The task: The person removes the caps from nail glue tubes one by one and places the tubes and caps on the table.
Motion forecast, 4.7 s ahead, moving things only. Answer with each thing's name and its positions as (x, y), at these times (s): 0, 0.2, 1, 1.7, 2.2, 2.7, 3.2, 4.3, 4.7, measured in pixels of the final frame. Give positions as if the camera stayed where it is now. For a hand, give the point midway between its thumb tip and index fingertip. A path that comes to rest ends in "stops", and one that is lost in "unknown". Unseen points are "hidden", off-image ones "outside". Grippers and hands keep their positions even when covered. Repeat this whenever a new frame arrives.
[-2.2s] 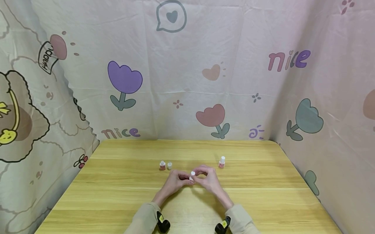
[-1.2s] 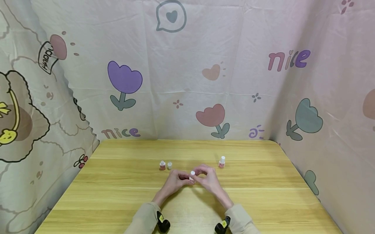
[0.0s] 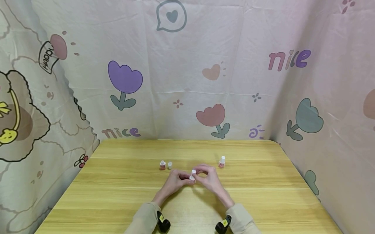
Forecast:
white brush cap: (194, 172) (194, 172) (194, 171) (195, 169) (197, 167) (200, 164) (202, 163) stops
right hand: (189, 175) (189, 175) (190, 173) (191, 170) (193, 168) (197, 165) stops

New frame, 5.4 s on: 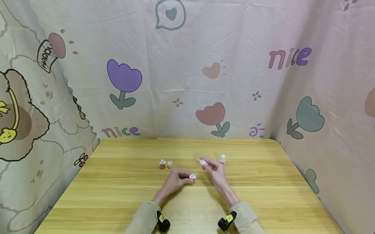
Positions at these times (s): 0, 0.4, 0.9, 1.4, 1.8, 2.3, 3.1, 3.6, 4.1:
pink-labeled nail glue tube: (192, 178) (192, 178) (192, 177) (190, 173) (189, 169) (188, 166) stops
white brush cap: (203, 163) (203, 163) (203, 164) (202, 165) (200, 165) (197, 165) stops
left hand: (190, 181) (191, 181) (190, 180) (189, 176) (187, 171) (185, 168) (186, 165) stops
right hand: (200, 164) (199, 164) (198, 165) (197, 166) (195, 166) (193, 166) stops

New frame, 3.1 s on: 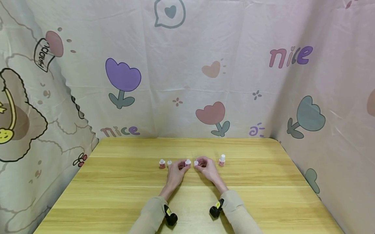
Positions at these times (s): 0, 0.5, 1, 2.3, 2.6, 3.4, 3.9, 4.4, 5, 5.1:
left hand: (185, 165) (185, 164) (184, 164) (182, 164) (181, 165) (186, 168) (193, 168) (201, 166) (211, 164) (212, 164)
right hand: (192, 165) (191, 165) (191, 165) (195, 166) (197, 167) (209, 169) (219, 168) (231, 167) (236, 169) (236, 169)

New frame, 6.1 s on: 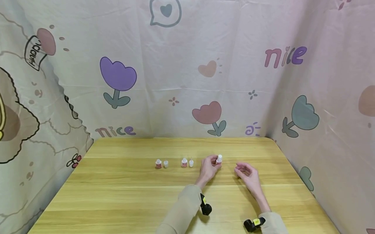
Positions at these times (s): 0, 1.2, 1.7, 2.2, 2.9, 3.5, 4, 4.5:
pink-labeled nail glue tube: (219, 162) (203, 173) (194, 177) stops
white brush cap: (220, 157) (203, 167) (195, 171) stops
left hand: (217, 163) (202, 174) (193, 179) stops
right hand: (234, 169) (224, 170) (215, 172) (208, 173) (198, 175) (190, 175) stops

